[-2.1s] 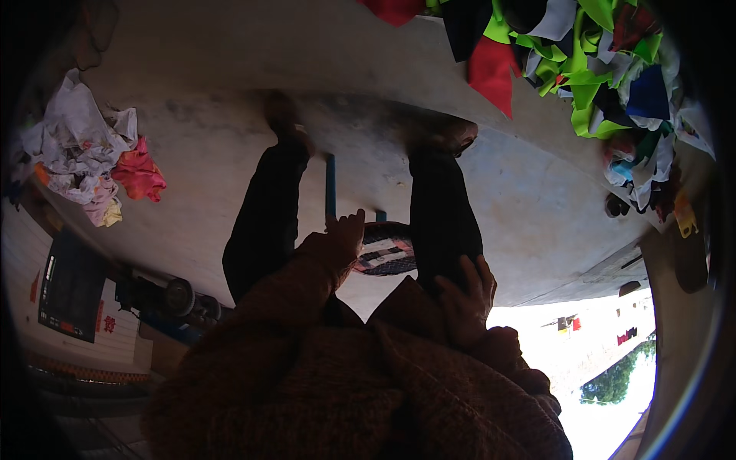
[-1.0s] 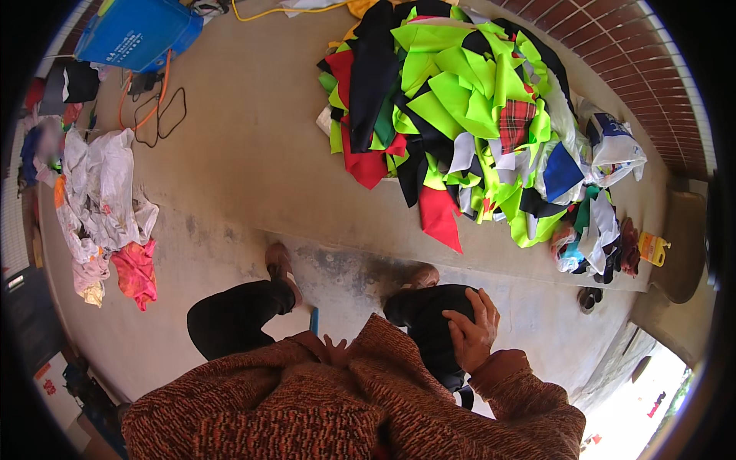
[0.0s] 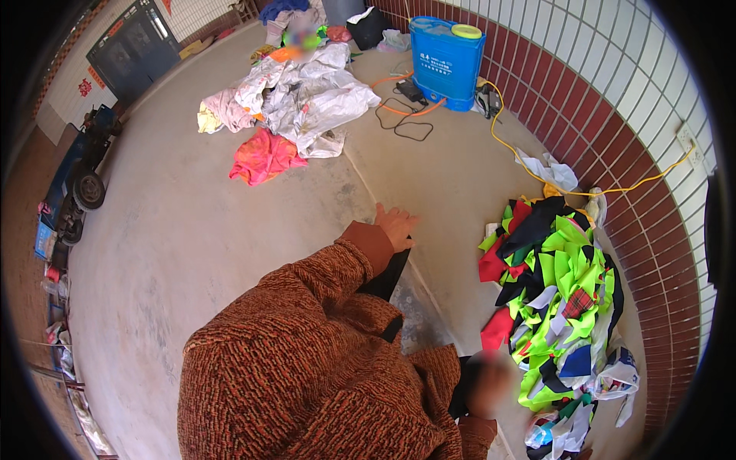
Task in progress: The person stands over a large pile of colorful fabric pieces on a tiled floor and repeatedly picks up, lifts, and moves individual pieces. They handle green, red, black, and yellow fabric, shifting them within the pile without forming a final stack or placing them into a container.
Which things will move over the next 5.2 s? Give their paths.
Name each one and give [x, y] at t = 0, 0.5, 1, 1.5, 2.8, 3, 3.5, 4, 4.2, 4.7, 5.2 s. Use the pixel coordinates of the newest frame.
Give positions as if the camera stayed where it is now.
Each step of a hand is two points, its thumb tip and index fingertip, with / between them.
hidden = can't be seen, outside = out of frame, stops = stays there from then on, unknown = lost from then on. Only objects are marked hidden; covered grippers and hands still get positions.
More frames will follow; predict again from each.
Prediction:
left hand: [415, 245]/[414, 223] [405, 227]/[409, 227] [413, 220]/[405, 225] [406, 199]/[403, 206] [398, 226]/[400, 221] [420, 240]/[421, 236] [454, 266]/[453, 263] [464, 268]/[461, 265] [475, 267]/[471, 262] [493, 272]/[487, 269] [489, 272]/[483, 269]
right hand: [480, 369]/[494, 357] [485, 359]/[489, 361] [490, 361]/[497, 361] [483, 357]/[493, 354] [485, 352]/[494, 349] [487, 361]/[496, 357] [489, 405]/[499, 403] [477, 346]/[491, 336] [476, 341]/[483, 336] [426, 349]/[436, 338] [404, 364]/[407, 357]

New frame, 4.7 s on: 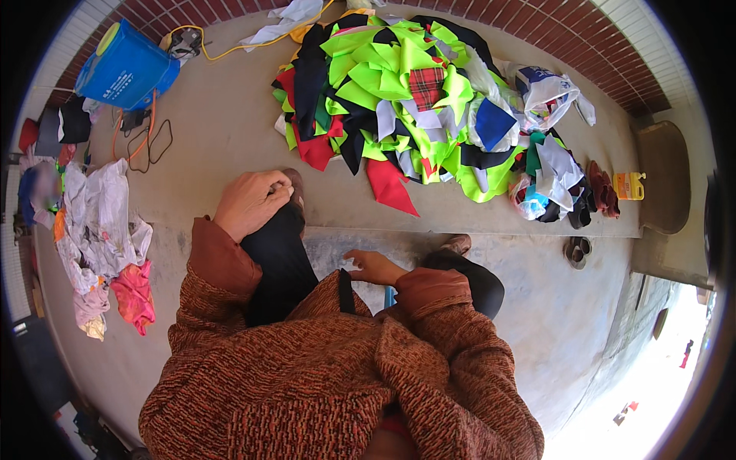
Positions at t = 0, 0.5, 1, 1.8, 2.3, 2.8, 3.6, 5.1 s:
stool with blue legs: [390, 297] [374, 295] [378, 290] [387, 281] hidden hidden hidden hidden
bunch of lime, gray and plaid scraps: [412, 89] [412, 89] [412, 89] [412, 89] [412, 89] [412, 89] [412, 89] [508, 73]
left hand: [289, 189]/[284, 188] [282, 198]/[278, 199] [282, 203]/[274, 209] [369, 269]/[361, 255] [369, 221]/[357, 216] [345, 220]/[337, 210] [398, 200]/[392, 186] [408, 200]/[414, 175]
right hand: [349, 275]/[347, 256] [354, 299]/[352, 288] [350, 289]/[350, 279] [362, 288]/[359, 283] [377, 276]/[376, 272] [380, 287]/[379, 284] [379, 265]/[382, 252] [498, 98]/[507, 74]

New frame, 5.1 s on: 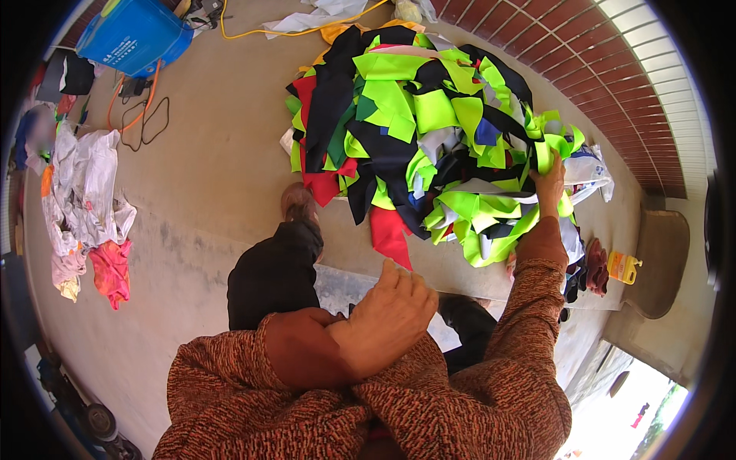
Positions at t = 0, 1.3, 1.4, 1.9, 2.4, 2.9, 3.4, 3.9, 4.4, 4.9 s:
bunch of black, red and lime scraps: [325, 124] [373, 106] [411, 102] [516, 139] [475, 168] [438, 161] [438, 161] hidden hidden hidden
bunch of lime and floral scraps: hidden [311, 152] [311, 152] [311, 152] [311, 152] [316, 150] [362, 133] [474, 134] [554, 154] [516, 188]
left hand: [413, 313]/[427, 286] [394, 311]/[403, 277] [398, 313]/[407, 280] [412, 317]/[420, 287] [412, 319]/[414, 288] [390, 308]/[393, 273] [387, 304]/[393, 271] [408, 299]/[410, 282] [420, 284]/[419, 272] [359, 191]/[356, 165]
right hand: [532, 173]/[550, 151] [443, 110]/[435, 94] [477, 113]/[472, 92] [548, 161]/[553, 139] [497, 176]/[502, 141] [338, 192]/[326, 155] [380, 143]/[385, 128] [492, 143]/[504, 131] [561, 168]/[579, 153] [516, 265]/[518, 251]

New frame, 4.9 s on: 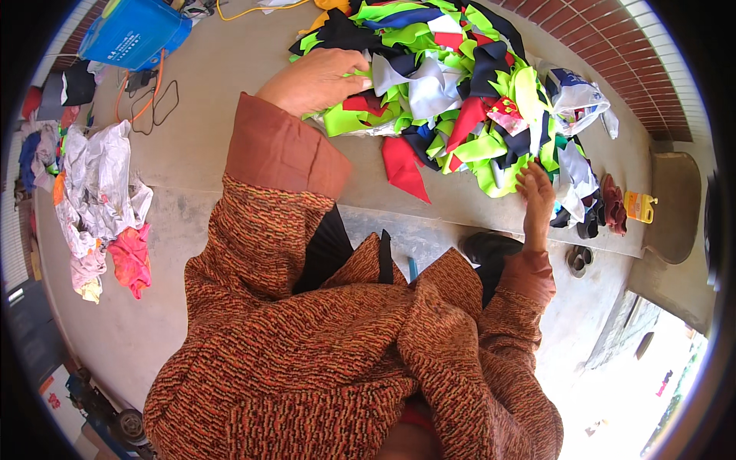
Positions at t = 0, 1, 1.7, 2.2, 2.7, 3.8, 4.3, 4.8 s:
pointed red fabric piece: [404, 167] [404, 167] [404, 167] [394, 167] [459, 119] [509, 88] stops
silvery white plastic sheet: hidden hidden hidden [299, 95] [299, 95] [302, 98] [286, 99] [269, 114]
left hand: [365, 84]/[361, 70] [329, 102]/[329, 91] [356, 163]/[366, 159] [362, 173]/[364, 177] [365, 170]/[367, 176] [335, 111]/[330, 108] [319, 118]/[314, 111] [296, 134]/[291, 130]
right hand: [529, 174]/[529, 162] [478, 175]/[477, 169] [414, 184]/[415, 180] [399, 164]/[404, 166] [484, 128]/[476, 124] [477, 168]/[471, 161] [480, 165]/[473, 160] [489, 165]/[482, 160]

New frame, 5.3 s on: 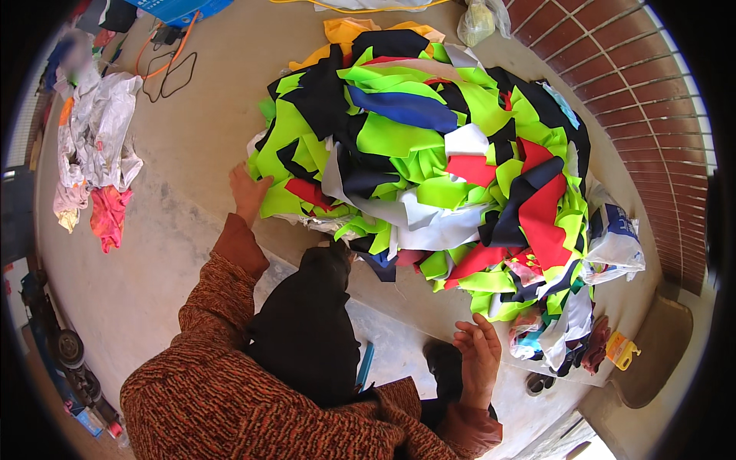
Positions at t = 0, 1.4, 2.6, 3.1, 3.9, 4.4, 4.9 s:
bunch of blue, black and lime scraps: [391, 121] [506, 163] [530, 273] [491, 283] stops
bunch of lime and red scraps: [293, 161] [293, 161] [293, 161] [293, 161] [314, 160] [309, 156] [333, 115]
left hand: [271, 171]/[253, 161] [501, 176]/[512, 150] [482, 281]/[508, 285] [463, 265]/[482, 269] [318, 150]/[304, 129] [305, 164]/[277, 142] [329, 131]/[322, 117]
right hand: [479, 331]/[477, 315] [461, 358]/[458, 339] [469, 331]/[470, 319] [481, 327]/[491, 313] [478, 331]/[478, 312] [474, 326]/[470, 311] [475, 324]/[470, 310]

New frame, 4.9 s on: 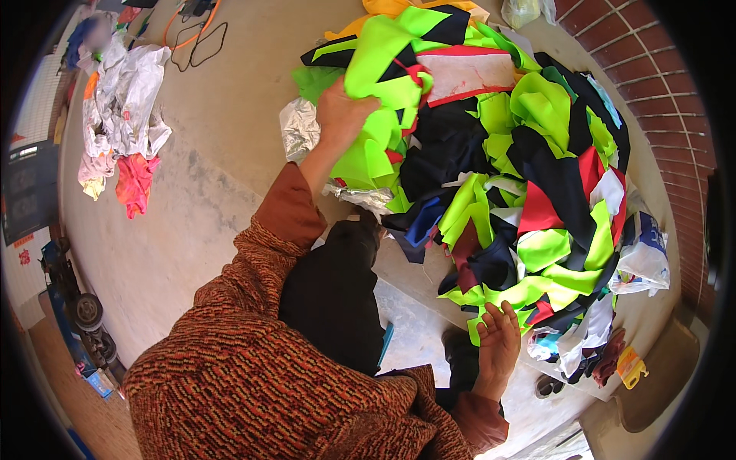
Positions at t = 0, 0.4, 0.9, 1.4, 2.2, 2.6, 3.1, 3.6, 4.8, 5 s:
bunch of lime and red scraps: [382, 86] [546, 149] [536, 190] stops
darker green triangular fabric piece: [315, 83] [315, 83] [356, 105] [365, 98] [471, 141] stops
bunch of black, lime and yellow fabric: [408, 28] [408, 28] [408, 28] [408, 28] [408, 28] [431, 29] [445, 55] [493, 120] [472, 117] [472, 117]
dark navy fabric piece: hidden hidden hidden hidden hidden hidden hidden [415, 157] [376, 130] [370, 139]
left hand: [378, 102]/[371, 86] [525, 189]/[533, 133] [377, 121]/[345, 108] [376, 102]/[369, 92] [423, 91]/[402, 56] [409, 70]/[392, 25] [443, 93]/[433, 80] [494, 183]/[494, 165] [353, 124]/[348, 97] [342, 111]/[342, 105]
right hand: [510, 317]/[506, 302] [510, 316]/[505, 302] [509, 315]/[505, 301] [506, 312]/[502, 299] [505, 314]/[502, 301] [499, 317]/[495, 306] [502, 325]/[498, 314] [514, 313]/[512, 299] [490, 308]/[494, 295] [491, 308]/[494, 295]

